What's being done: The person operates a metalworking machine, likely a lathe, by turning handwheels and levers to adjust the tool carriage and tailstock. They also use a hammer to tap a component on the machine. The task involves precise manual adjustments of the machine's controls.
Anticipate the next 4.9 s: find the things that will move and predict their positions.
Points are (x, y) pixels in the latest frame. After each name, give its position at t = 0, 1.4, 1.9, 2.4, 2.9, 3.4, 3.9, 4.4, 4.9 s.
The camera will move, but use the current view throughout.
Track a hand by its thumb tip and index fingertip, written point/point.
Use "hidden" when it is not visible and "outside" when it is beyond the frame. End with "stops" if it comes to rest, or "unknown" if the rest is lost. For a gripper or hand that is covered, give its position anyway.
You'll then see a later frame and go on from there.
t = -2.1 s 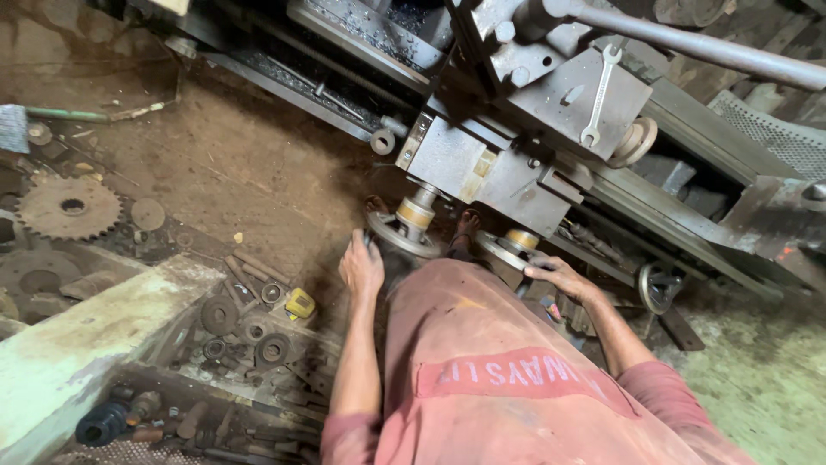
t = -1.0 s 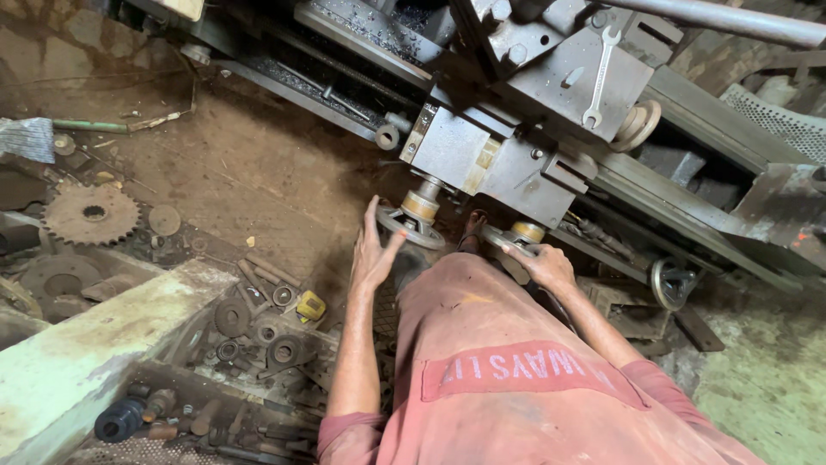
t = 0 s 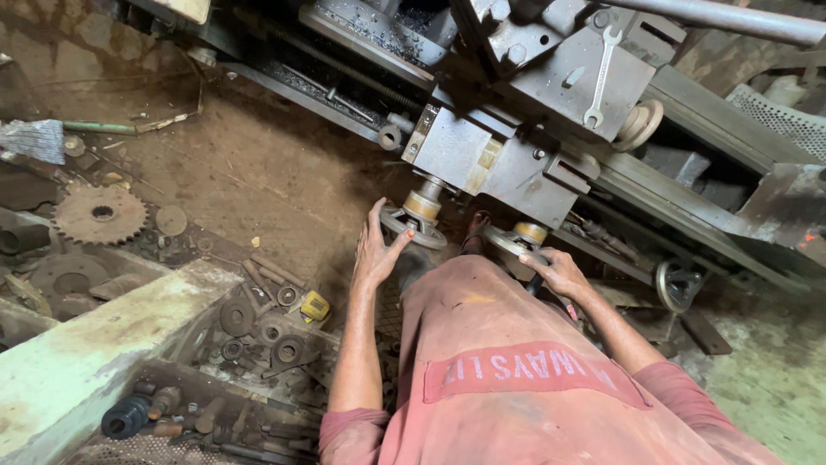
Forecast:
left hand: (413, 233)/(379, 197) (421, 250)/(402, 241) (377, 236)/(372, 205) (417, 216)/(413, 206) (434, 230)/(421, 219) (421, 252)/(418, 263) (378, 218)/(406, 248) (368, 204)/(396, 232) (379, 225)/(379, 202)
right hand: (522, 259)/(530, 256) (528, 262)/(533, 250) (528, 262)/(532, 255) (481, 266)/(471, 245) (404, 238)/(379, 213) (372, 223)/(368, 204) (446, 263)/(414, 226) (429, 258)/(390, 218) (410, 247)/(378, 203)

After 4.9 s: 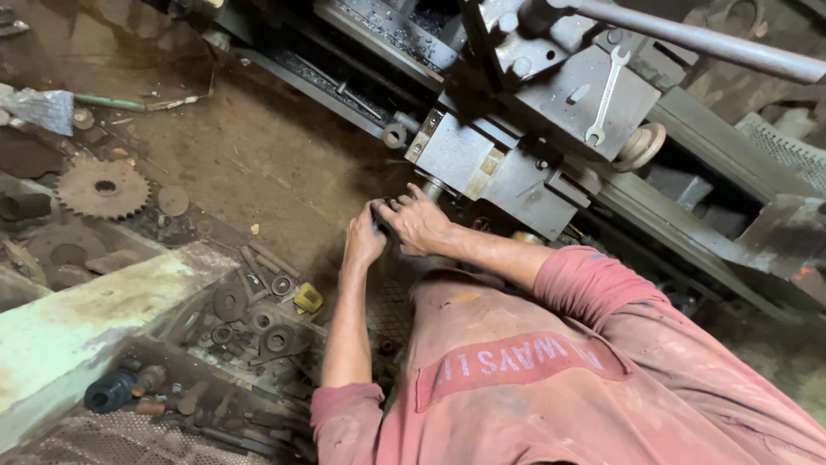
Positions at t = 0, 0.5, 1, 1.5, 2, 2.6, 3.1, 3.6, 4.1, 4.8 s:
left hand: (377, 222)/(379, 199) (405, 212)/(409, 202) (427, 232)/(412, 215) (432, 248)/(419, 245) (393, 229)/(411, 251) (365, 200)/(391, 222) (392, 219)/(380, 202) (437, 239)/(432, 233) (378, 229)/(374, 224) (399, 254)/(395, 254)
right hand: (406, 246)/(378, 200) (429, 249)/(390, 221) (408, 249)/(376, 203) (371, 229)/(369, 200) (425, 243)/(411, 218) (412, 251)/(378, 211) (382, 224)/(372, 193) (400, 241)/(376, 208) (518, 270)/(527, 261) (527, 280)/(531, 268)

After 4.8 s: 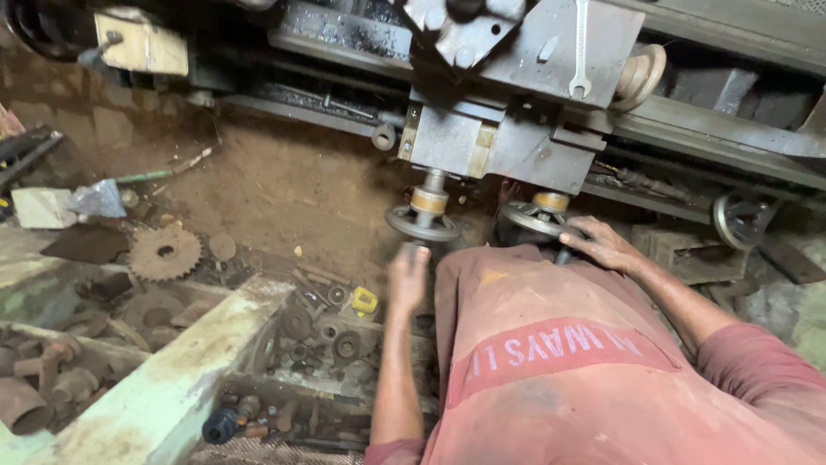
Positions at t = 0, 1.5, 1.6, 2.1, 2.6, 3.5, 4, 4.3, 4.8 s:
left hand: (425, 249)/(421, 249) (408, 227)/(400, 228) (407, 240)/(400, 238) (406, 240)/(399, 237) (440, 231)/(390, 200) (443, 227)/(426, 235) (382, 213)/(404, 198) (396, 222)/(396, 201) (398, 223)/(395, 199)

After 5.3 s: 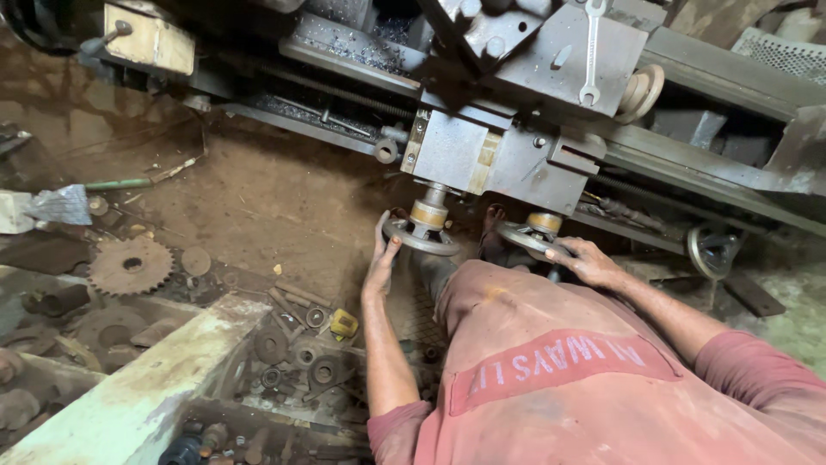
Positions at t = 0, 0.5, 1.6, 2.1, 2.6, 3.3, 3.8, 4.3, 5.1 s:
left hand: (397, 237)/(387, 212) (433, 243)/(419, 239) (391, 237)/(381, 226) (444, 240)/(401, 229) (442, 249)/(435, 258) (370, 213)/(403, 231) (403, 242)/(386, 228) (426, 229)/(417, 221) (429, 258)/(412, 248)
right hand: (548, 254)/(551, 245) (545, 252)/(550, 244) (443, 254)/(404, 246) (396, 243)/(373, 221) (387, 236)/(374, 219) (442, 265)/(396, 234) (397, 241)/(390, 221) (438, 248)/(399, 238) (372, 221)/(380, 216)

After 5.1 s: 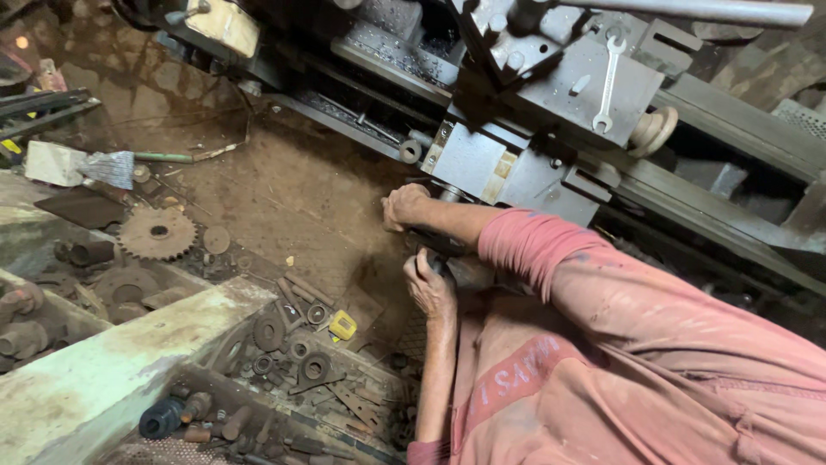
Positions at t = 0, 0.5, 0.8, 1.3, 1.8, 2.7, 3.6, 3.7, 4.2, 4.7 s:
left hand: (434, 259)/(419, 246) (414, 249)/(393, 216) (405, 232)/(403, 217) (437, 226)/(418, 214) (453, 253)/(447, 255) (390, 216)/(407, 235) (423, 215)/(424, 210) (429, 213)/(432, 208) (467, 262)/(451, 266) (419, 238)/(426, 268)
right hand: (386, 216)/(395, 214) (433, 234)/(410, 210) (471, 268)/(435, 248) (433, 250)/(400, 222) (392, 231)/(389, 217) (435, 249)/(406, 225) (434, 256)/(401, 221) (448, 258)/(407, 228) (397, 232)/(380, 201) (570, 278)/(580, 263)

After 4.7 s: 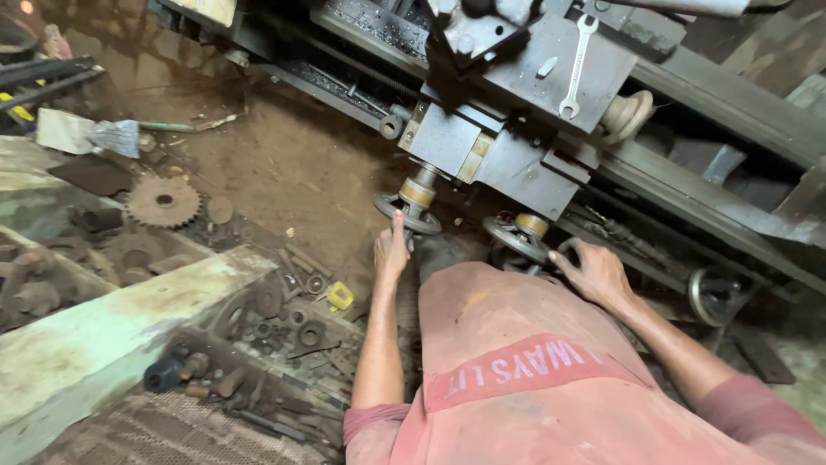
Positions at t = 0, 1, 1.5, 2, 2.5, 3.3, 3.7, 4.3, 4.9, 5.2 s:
left hand: (399, 214)/(408, 244) (407, 232)/(398, 237) (398, 234)/(389, 223) (430, 241)/(428, 235) (436, 240)/(430, 235) (437, 237)/(433, 232) (434, 239)/(433, 237) (404, 220)/(420, 213) (400, 223)/(390, 190) (413, 229)/(389, 192)
right hand: (546, 259)/(558, 245) (530, 264)/(549, 248) (419, 216)/(417, 197) (368, 206)/(370, 191) (375, 201)/(379, 196) (389, 215)/(374, 202) (387, 216)/(382, 207) (399, 229)/(373, 201) (405, 233)/(386, 197) (414, 240)/(402, 201)

